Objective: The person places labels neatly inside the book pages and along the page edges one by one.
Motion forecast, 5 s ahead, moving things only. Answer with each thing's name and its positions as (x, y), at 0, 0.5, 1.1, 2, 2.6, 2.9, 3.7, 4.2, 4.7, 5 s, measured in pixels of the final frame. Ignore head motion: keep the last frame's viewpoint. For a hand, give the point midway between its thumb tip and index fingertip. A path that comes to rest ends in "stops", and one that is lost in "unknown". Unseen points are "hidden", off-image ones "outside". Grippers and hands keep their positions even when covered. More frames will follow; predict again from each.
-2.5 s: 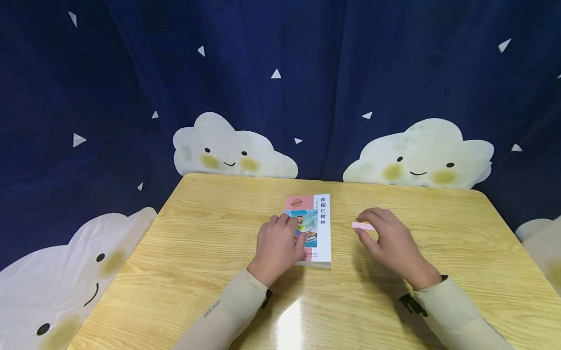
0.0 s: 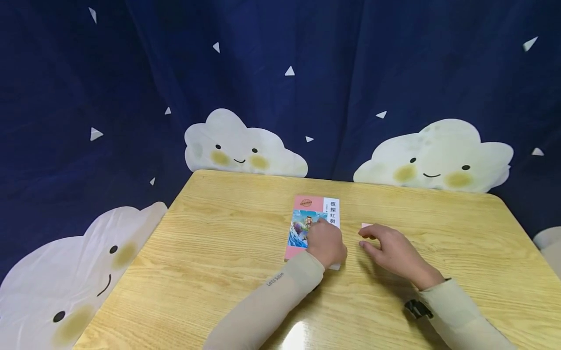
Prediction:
paperback book with pink and white cover: (314, 231) (315, 231) (315, 231) (315, 231) (315, 231) (316, 230) (331, 232) (336, 234) stops
left hand: (336, 244) (338, 246) (335, 243) (333, 239) (330, 236) (331, 237) (345, 234) (345, 233) (332, 226) (330, 225)
right hand: (362, 239) (364, 240) (367, 239) (368, 237) (365, 234) (363, 234) (369, 234) (363, 232) (351, 223) (344, 221)

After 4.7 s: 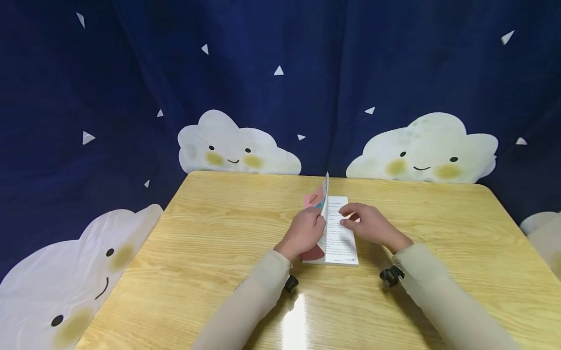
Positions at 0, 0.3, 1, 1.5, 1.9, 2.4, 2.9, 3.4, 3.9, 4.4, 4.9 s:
paperback book with pink and white cover: (330, 228) (330, 228) (334, 232) (333, 231) (325, 229) (319, 227) (318, 229) stops
left hand: (325, 221) (323, 220) (326, 219) (317, 220) (296, 221) (286, 227) (287, 218) (309, 241) stops
right hand: (344, 218) (336, 216) (333, 213) (325, 212) (320, 216) (315, 217) (310, 219) (312, 220) stops

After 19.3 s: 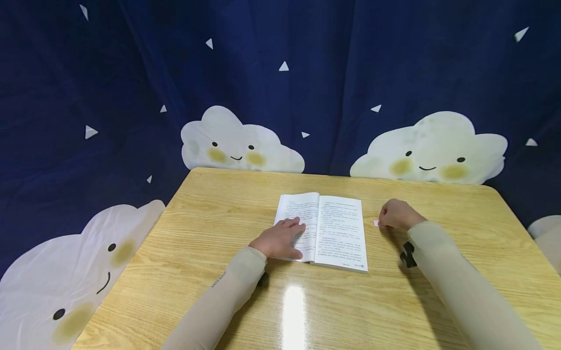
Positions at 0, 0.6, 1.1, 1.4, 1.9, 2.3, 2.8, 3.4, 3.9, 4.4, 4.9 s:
right hand: (383, 224) (385, 226) (385, 226) (384, 226) (384, 225) (384, 224) (385, 224) (384, 223) (383, 225) (383, 219) (383, 211)

